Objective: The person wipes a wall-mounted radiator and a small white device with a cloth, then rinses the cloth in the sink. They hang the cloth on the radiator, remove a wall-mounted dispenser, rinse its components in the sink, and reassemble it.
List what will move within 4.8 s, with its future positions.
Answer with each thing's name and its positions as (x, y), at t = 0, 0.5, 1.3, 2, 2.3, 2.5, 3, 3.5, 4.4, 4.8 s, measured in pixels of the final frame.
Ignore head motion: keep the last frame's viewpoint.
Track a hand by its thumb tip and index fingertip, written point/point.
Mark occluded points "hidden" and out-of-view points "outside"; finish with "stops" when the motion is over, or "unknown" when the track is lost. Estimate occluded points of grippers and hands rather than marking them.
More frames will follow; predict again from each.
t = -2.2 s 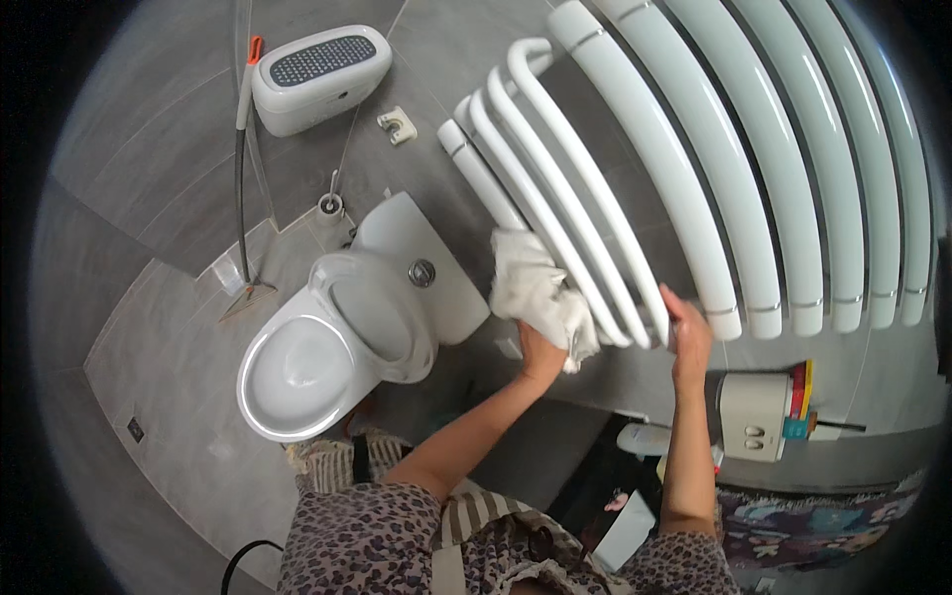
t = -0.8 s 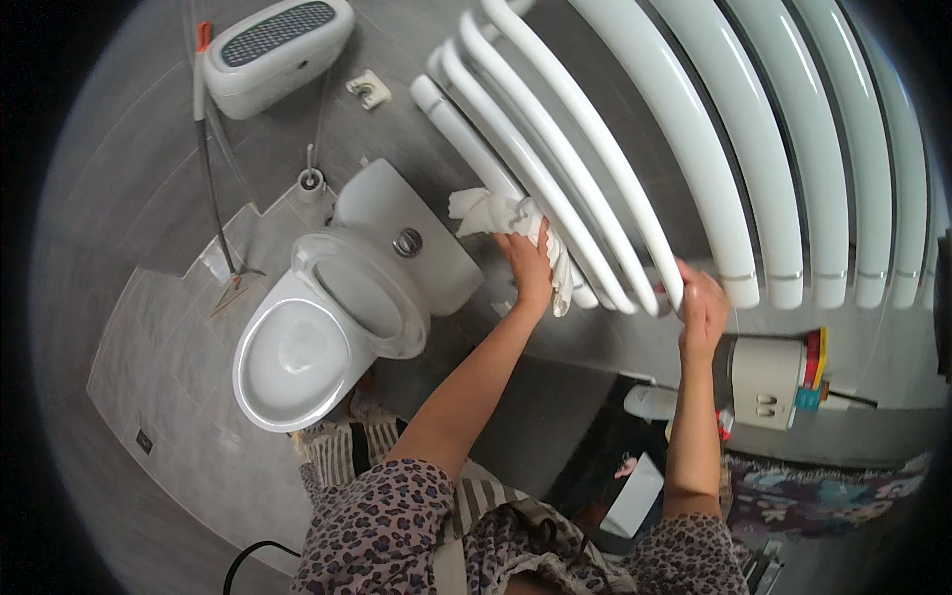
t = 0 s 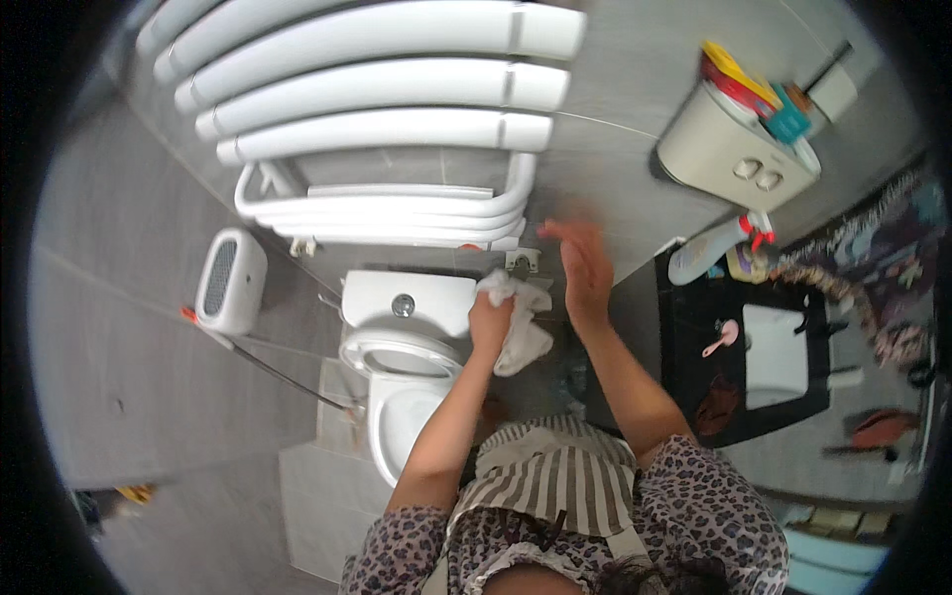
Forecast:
white cloth: (516, 320) (504, 297) (537, 299) (553, 245) (539, 298) (557, 388) (533, 426) (435, 436) (309, 368) (245, 298)
left hand: (509, 292)/(498, 285) (519, 351)/(521, 318) (453, 234)/(437, 191) (435, 295)/(434, 262) (445, 372)/(441, 346) (463, 438)/(464, 413) (515, 501)/(497, 474) (377, 481)/(356, 462) (243, 311)/(201, 313) (246, 314)/(203, 313)
right hand: (555, 246)/(542, 230) (512, 318)/(514, 292) (519, 286)/(517, 269) (548, 242)/(537, 232) (582, 284)/(529, 273) (607, 363)/(536, 356) (571, 413)/(525, 408) (435, 430)/(415, 411) (299, 351)/(310, 333) (255, 314)/(242, 297)

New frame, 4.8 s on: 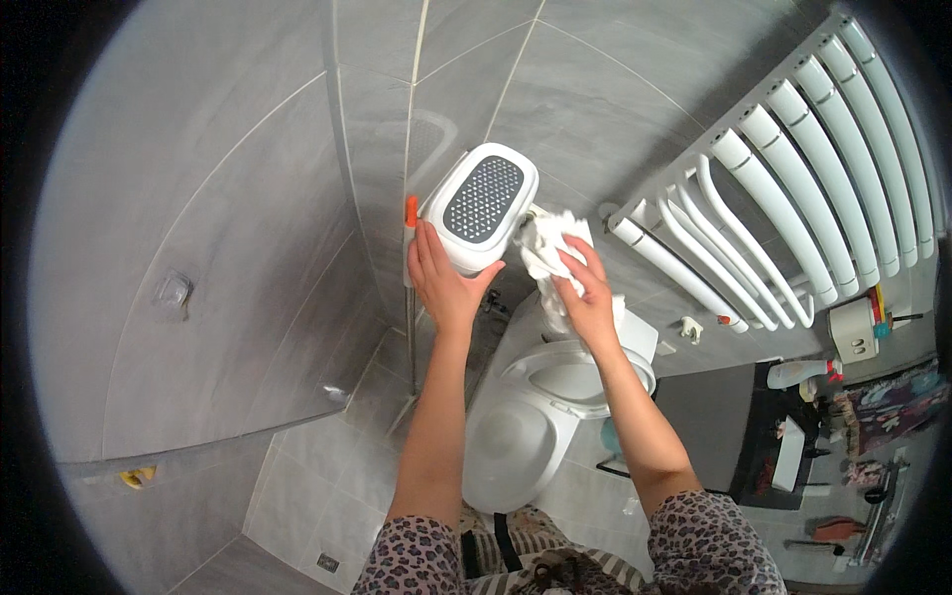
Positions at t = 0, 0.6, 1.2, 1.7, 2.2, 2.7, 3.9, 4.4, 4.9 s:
white cloth: (553, 256) (476, 230) (468, 225) (568, 184) (597, 225) (523, 160) (593, 150) (507, 192) (481, 220)
floor squeegee with orange-tipped handle: (411, 312) (411, 312) (411, 312) (411, 312) (411, 312) (411, 312) (402, 337) (393, 366) (355, 378)
left hand: (499, 265)/(430, 224) (484, 259)/(434, 233) (490, 258)/(432, 231) (500, 269)/(432, 230) (500, 263)/(432, 229) (501, 265)/(432, 229) (402, 325)/(391, 328) (392, 352)/(385, 358) (360, 362)/(360, 375)
right hand: (555, 283)/(555, 253) (469, 253)/(465, 230) (464, 235)/(458, 211) (500, 163)/(508, 159) (502, 202)/(523, 208) (499, 128)/(503, 144) (505, 127)/(508, 112) (440, 223)/(441, 219) (429, 264)/(409, 249)

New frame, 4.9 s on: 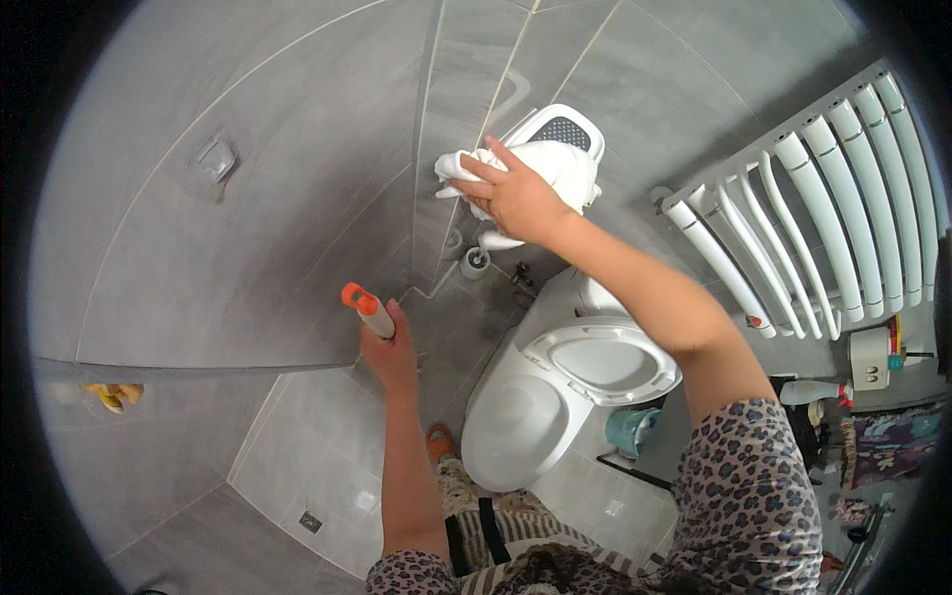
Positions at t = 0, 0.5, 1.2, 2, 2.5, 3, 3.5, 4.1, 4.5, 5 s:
white cloth: (543, 171) (571, 289) (574, 380) (563, 198) (517, 211) (510, 253) (563, 163) (435, 231) (403, 245) (498, 236)
floor squeegee with orange-tipped handle: (381, 323) (398, 213) (453, 268) (546, 218) (546, 218) (546, 218) (546, 218) (546, 218) (546, 218) (406, 183)
left hand: (393, 303)/(389, 318) (411, 190)/(396, 191) (477, 189)/(485, 170) (534, 177)/(547, 157) (545, 177)/(553, 161) (552, 174)/(553, 157) (548, 174)/(548, 158) (534, 168)/(545, 155) (524, 168)/(541, 149) (408, 193)/(396, 173)
right hand: (483, 208)/(463, 190) (568, 298)/(560, 294) (616, 371)/(630, 343) (560, 198)/(577, 186) (539, 163)/(522, 161) (501, 257)/(505, 250) (578, 154)/(560, 148) (520, 229)/(503, 200) (481, 229)/(472, 212) (561, 212)/(542, 192)

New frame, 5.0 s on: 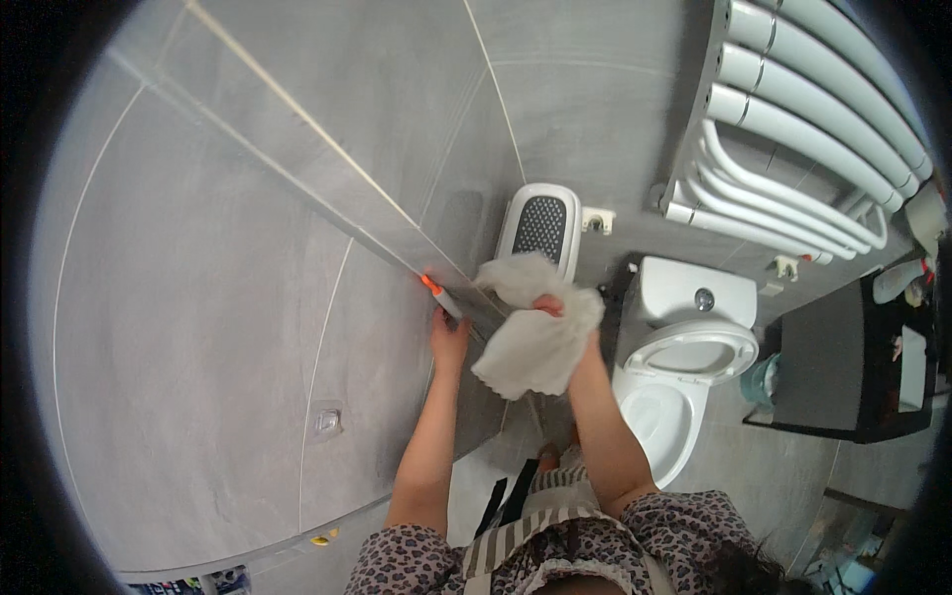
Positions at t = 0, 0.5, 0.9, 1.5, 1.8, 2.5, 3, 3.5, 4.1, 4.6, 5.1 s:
white cloth: (535, 327) (360, 55) (501, 251) outside (492, 162) (474, 189) (451, 224) (597, 306) (685, 492) (740, 540) outside
floor squeegee with orange-tipped handle: (455, 314) (446, 373) (448, 403) (439, 406) (425, 424) (445, 416) (435, 464) (465, 463) (517, 442) (567, 467) (702, 519)
left hand: (462, 317)/(446, 306) (454, 368)/(447, 368) (460, 397)/(453, 398) (457, 396)/(447, 398) (445, 416)/(439, 417) (458, 410)/(450, 407) (452, 452)/(443, 452) (477, 452)/(470, 450) (530, 438)/(526, 430) (573, 442)/(559, 445) (693, 500)/(678, 499)
right hand: (571, 282)/(550, 273) (362, 66)/(376, 23) (489, 224)/(495, 206) outside (477, 150)/(485, 150) unknown

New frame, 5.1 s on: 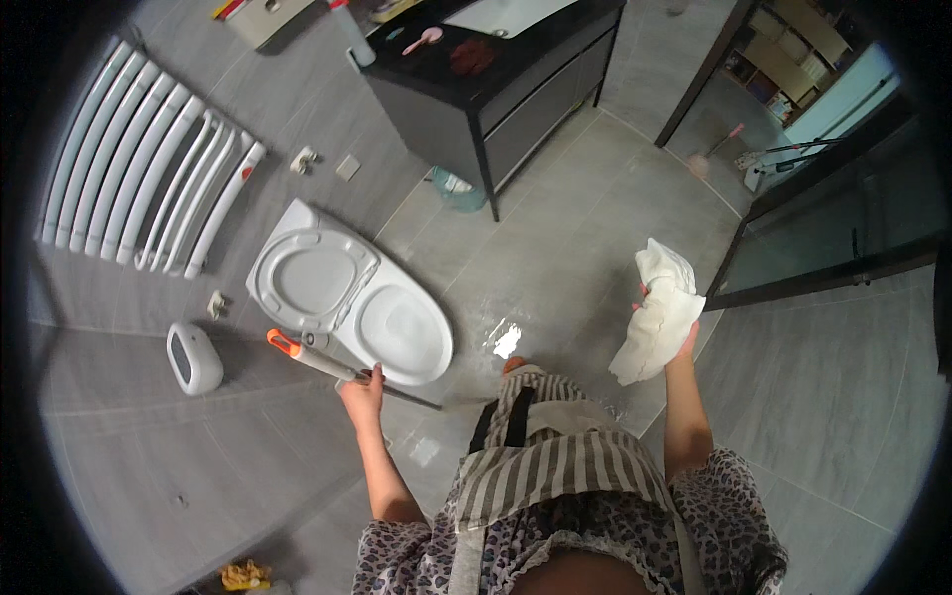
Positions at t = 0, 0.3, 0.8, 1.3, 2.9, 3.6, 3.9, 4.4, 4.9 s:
white cloth: (659, 312) (668, 244) (672, 122) (664, 65) outside (519, 3) (532, 24) (523, 20) (523, 30)
floor squeegee with orange-tipped handle: (360, 378) (412, 270) (447, 126) (479, 99) (502, 84) stops
left hand: (377, 366)/(376, 377) (429, 271)/(422, 286) (449, 149)/(445, 161) (471, 131)/(468, 143) outside outside/(499, 0) (502, 26)/(507, 23) (488, 23)/(491, 14) (496, 27)/(503, 22)
right hand: (696, 298)/(664, 276) (700, 229)/(665, 211) (698, 110)/(664, 105) (690, 53)/(658, 52) outside outside/(526, 3) outside outside outside

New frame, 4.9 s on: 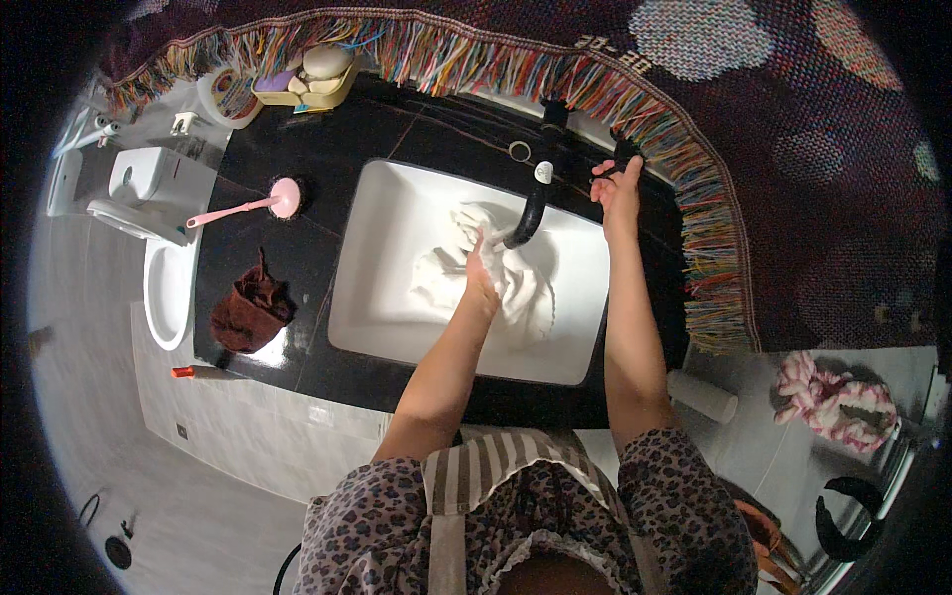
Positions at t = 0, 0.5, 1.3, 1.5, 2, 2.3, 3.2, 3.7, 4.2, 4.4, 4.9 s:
white cloth: (491, 275) (462, 274) (491, 282) (497, 288) (488, 286) (484, 292) (470, 287) (472, 297) (488, 292) (495, 277) (494, 286)
black faucet knob: (626, 150) (604, 145) stops
left hand: (479, 227)/(506, 230) (453, 235)/(492, 222) (460, 220)/(482, 223) (470, 241)/(485, 238) (456, 213)/(462, 215) (442, 219)/(448, 222) (462, 252)/(465, 252) (465, 252)/(463, 252) (483, 229)/(481, 225) (478, 208)/(469, 207) (480, 234)/(494, 230)
right hand: (634, 158)/(600, 169) (519, 247)/(508, 240) (466, 299)/(469, 268) (474, 272)/(483, 269) (504, 272)/(497, 280) (504, 290)/(508, 270) (483, 305)/(484, 283) (471, 306)/(476, 280) (499, 276)/(482, 271) (504, 297)/(497, 289) (466, 286)/(476, 271)

